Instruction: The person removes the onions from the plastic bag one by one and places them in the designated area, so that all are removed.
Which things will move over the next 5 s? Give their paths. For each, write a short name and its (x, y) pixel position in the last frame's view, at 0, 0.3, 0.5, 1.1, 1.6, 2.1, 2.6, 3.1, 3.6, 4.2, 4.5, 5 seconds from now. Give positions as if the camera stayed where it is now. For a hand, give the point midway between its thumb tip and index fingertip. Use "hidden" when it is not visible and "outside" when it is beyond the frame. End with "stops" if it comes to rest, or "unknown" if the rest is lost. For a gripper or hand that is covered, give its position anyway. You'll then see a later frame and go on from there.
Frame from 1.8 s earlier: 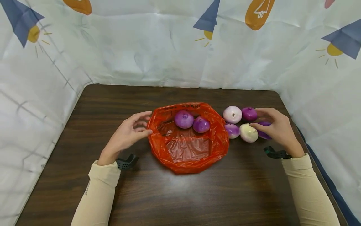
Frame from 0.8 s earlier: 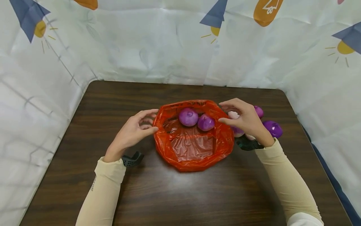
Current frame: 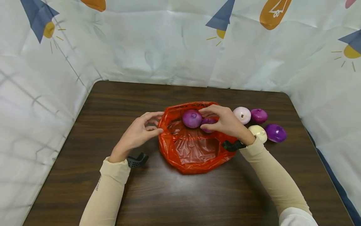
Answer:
large light purple onion: (192, 119) (192, 119) (192, 119) (191, 118) (189, 124) (188, 127) (186, 131) (184, 134) (184, 135) (190, 133) (195, 132) (205, 130)
right hand: (195, 120) (192, 119) (191, 118) (187, 118) (185, 120) (184, 122) (182, 127) (179, 132) (179, 133) (185, 132) (190, 131) (201, 129)

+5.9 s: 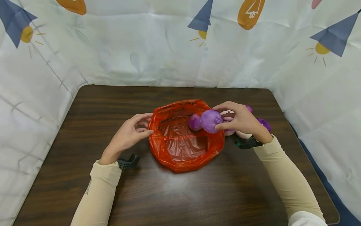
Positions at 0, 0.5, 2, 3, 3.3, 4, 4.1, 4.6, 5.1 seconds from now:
large light purple onion: (212, 121) (223, 122) (232, 145) (230, 147) stops
right hand: (210, 119) (222, 120) (231, 144) (231, 143) (234, 139) (219, 128) (216, 126) (202, 122) (197, 120)

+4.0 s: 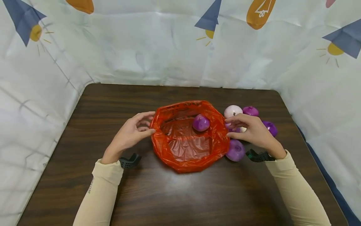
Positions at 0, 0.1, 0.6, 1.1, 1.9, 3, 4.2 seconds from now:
right hand: (223, 130) (220, 128) (207, 123) (201, 121) (193, 121) (191, 123) (201, 119)

